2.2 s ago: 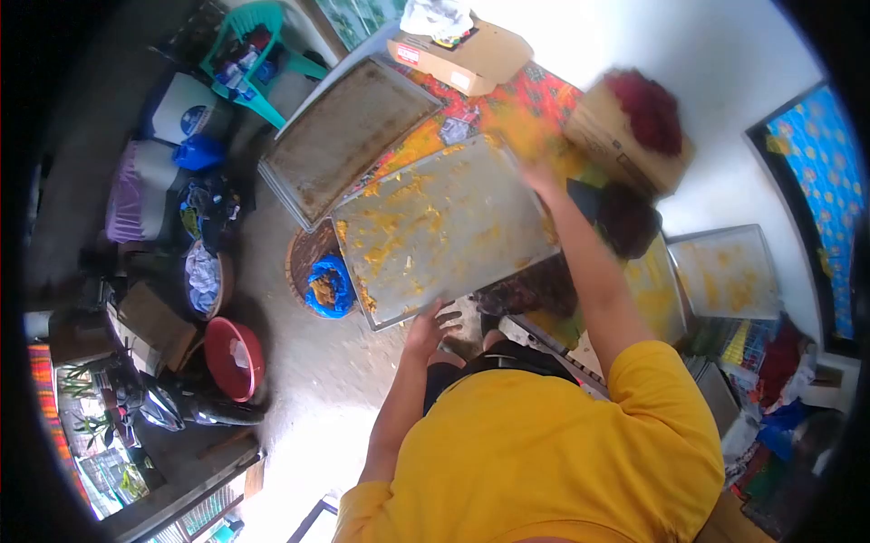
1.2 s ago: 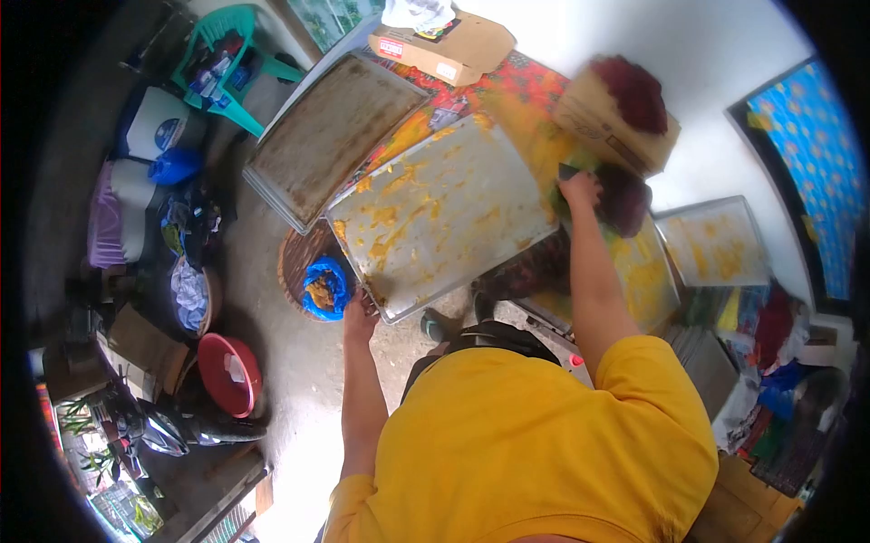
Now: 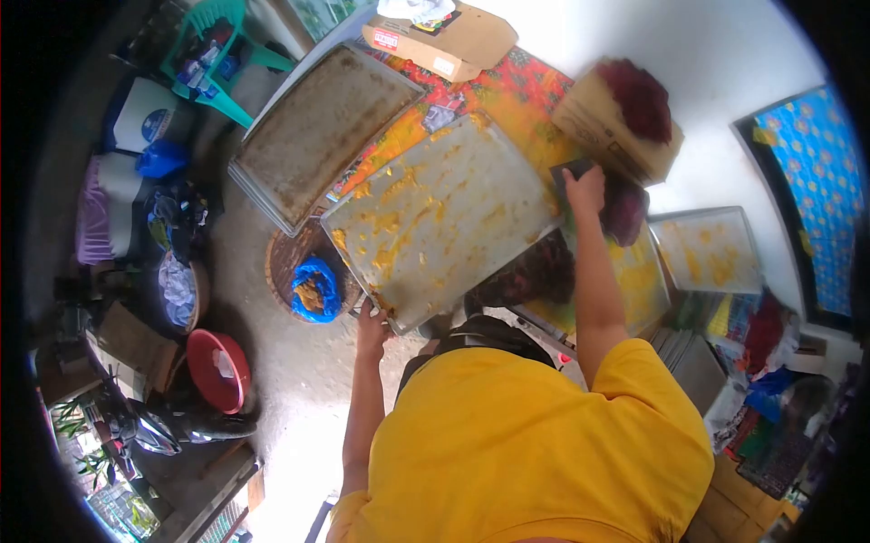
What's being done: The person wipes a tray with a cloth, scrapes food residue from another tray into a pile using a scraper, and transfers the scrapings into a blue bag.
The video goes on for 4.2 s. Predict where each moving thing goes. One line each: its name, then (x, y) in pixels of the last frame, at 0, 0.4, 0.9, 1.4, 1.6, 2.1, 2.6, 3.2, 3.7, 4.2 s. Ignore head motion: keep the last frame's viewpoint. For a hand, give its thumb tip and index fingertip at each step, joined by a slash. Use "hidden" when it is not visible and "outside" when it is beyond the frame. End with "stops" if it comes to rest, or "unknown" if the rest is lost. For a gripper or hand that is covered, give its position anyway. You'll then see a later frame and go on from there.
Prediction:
flat metal scraper: (571, 176) (574, 201) (568, 190) (563, 191) (556, 187) (541, 173) (546, 173) (567, 171) (506, 194) (526, 167)
right hand: (564, 171)/(595, 169) (571, 194)/(600, 201) (561, 185)/(591, 188) (556, 185)/(584, 193) (553, 181)/(585, 185) (534, 171)/(562, 170) (529, 171)/(552, 170) (562, 171)/(587, 168) (500, 201)/(528, 192) (517, 168)/(541, 167)

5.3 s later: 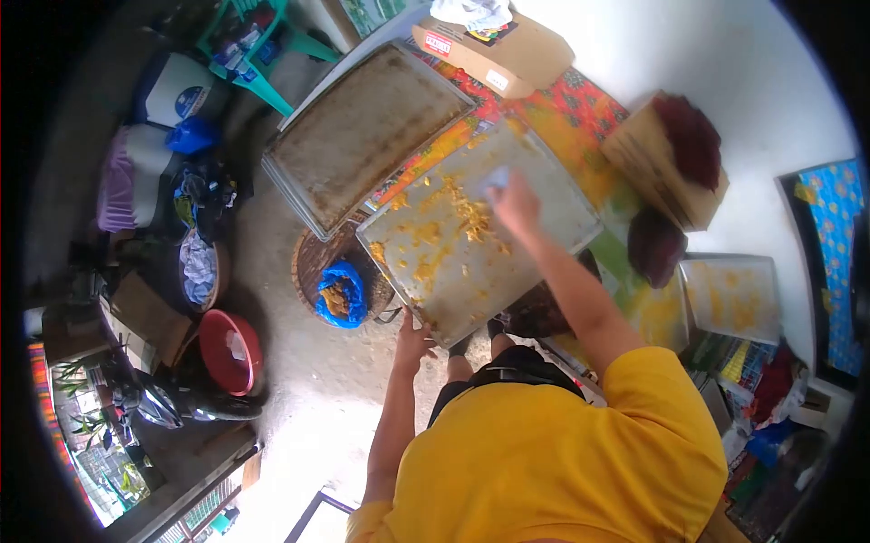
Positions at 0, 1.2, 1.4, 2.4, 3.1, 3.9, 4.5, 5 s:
flat metal scraper: (493, 182) (534, 124) (493, 143) (490, 138) (537, 152) (495, 202) (605, 191) (602, 199)
right hand: (492, 187)/(513, 173) (522, 127)/(548, 123) (497, 142)/(517, 123) (482, 147)/(500, 126) (532, 149)/(553, 138) (494, 212)/(516, 198) (602, 190)/(621, 174) (600, 199)/(615, 184)

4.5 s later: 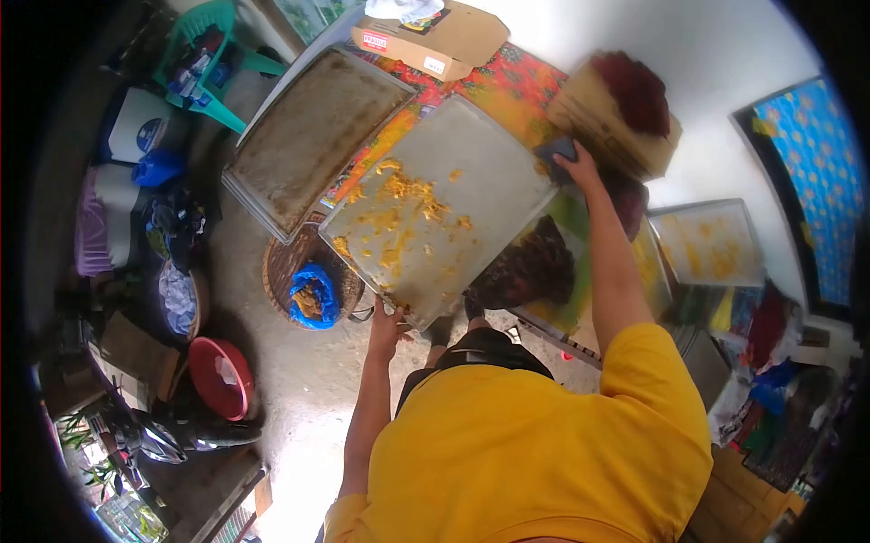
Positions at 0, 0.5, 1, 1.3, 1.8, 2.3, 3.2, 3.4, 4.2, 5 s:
flat metal scraper: (556, 155) (554, 162) (561, 171) (498, 195) (531, 186) (478, 197) (518, 152) (469, 161) (387, 148) (367, 160)
left hand: (401, 308)/(377, 291) (398, 307)/(375, 289) (395, 307)/(371, 289) (398, 306)/(373, 289) (408, 305)/(384, 289) (407, 304)/(382, 288) (406, 303)/(386, 285) (385, 295)/(360, 269) (372, 276)/(343, 257) (372, 279)/(345, 258)
right hand: (553, 153)/(571, 136) (552, 162)/(566, 146) (557, 171)/(568, 164) (501, 199)/(516, 187) (529, 185)/(543, 183) (482, 200)/(496, 198) (522, 159)/(544, 155) (468, 172)/(489, 165) (391, 160)/(396, 132) (376, 166)/(372, 138)

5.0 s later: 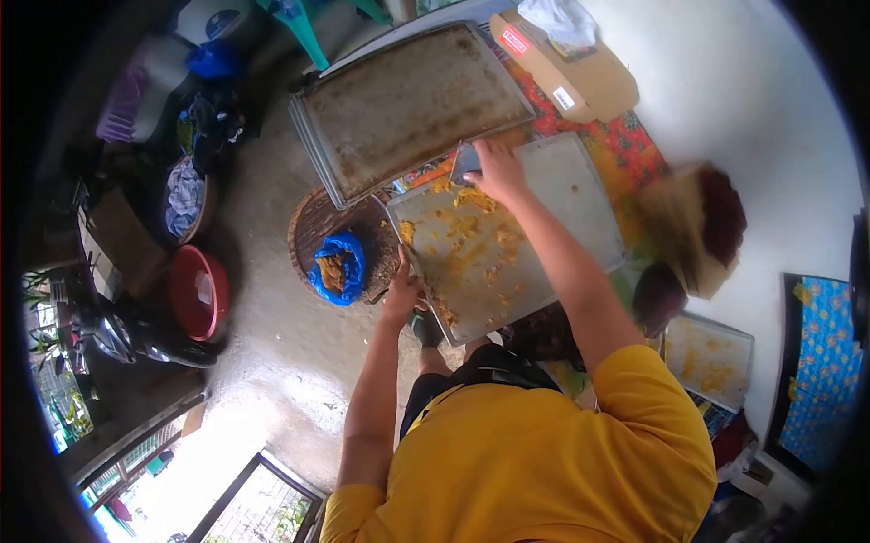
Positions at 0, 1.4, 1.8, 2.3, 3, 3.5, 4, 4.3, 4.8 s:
flat metal scraper: (466, 163) (531, 180) (520, 181) (566, 182) (553, 215) (534, 232) (506, 247) (565, 204) (520, 202)
right hand: (472, 173)/(481, 143) (531, 186)/(550, 167) (520, 181)/(538, 168) (563, 180)/(588, 171) (538, 215)/(564, 212) (521, 227)/(547, 225) (502, 241)/(528, 236) (555, 202)/(581, 202) (520, 200)/(544, 193)

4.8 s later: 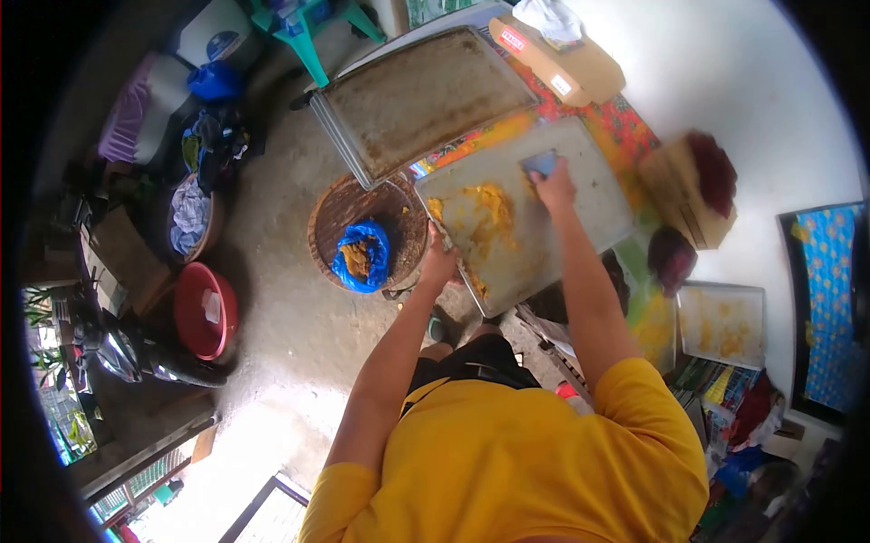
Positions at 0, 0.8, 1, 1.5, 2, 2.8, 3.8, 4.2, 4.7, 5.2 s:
flat metal scraper: (540, 166) (560, 220) (567, 242) (552, 233) (553, 242) (544, 248) stops
left hand: (456, 251)/(428, 224) (458, 261)/(438, 234) (459, 262)/(440, 235) (454, 266)/(436, 239) (384, 353)/(359, 335) (261, 495)/(256, 481) (166, 445)/(169, 437) (155, 434)/(156, 425) (153, 431)/(155, 423) (179, 423)/(176, 414)
right hand: (535, 173)/(556, 165) (555, 228)/(582, 222) (559, 249)/(587, 248) (546, 244)/(578, 229) (493, 278)/(505, 237) (268, 465)/(258, 452) (159, 431)/(156, 424) (150, 431)/(148, 423) (150, 432)/(147, 423) (204, 450)/(202, 437)

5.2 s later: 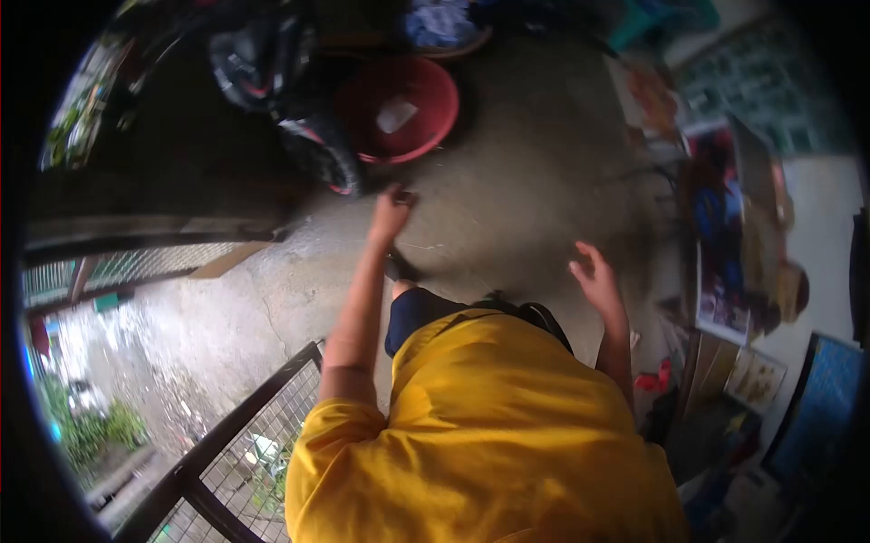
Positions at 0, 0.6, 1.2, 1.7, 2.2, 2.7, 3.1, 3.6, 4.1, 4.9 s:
flat metal scraper: (759, 273) (759, 273) (759, 273) (760, 273) (759, 269) (770, 253) (767, 238) (763, 231) (758, 217) (758, 211)
left hand: (413, 196)/(403, 181) (647, 237)/(641, 221) (749, 249)/(745, 241) (754, 261)/(747, 246) (747, 256)/(744, 245) (747, 255)/(743, 245) stops
right hand: (573, 263)/(579, 244) (682, 313)/(686, 301) (765, 302)/(765, 297) (760, 275)/(766, 278) (762, 270)/(765, 269) (767, 253)/(774, 256) (765, 240)/(771, 240) (762, 234)/(769, 231) (758, 222)/(764, 216) (758, 215)/(761, 205)

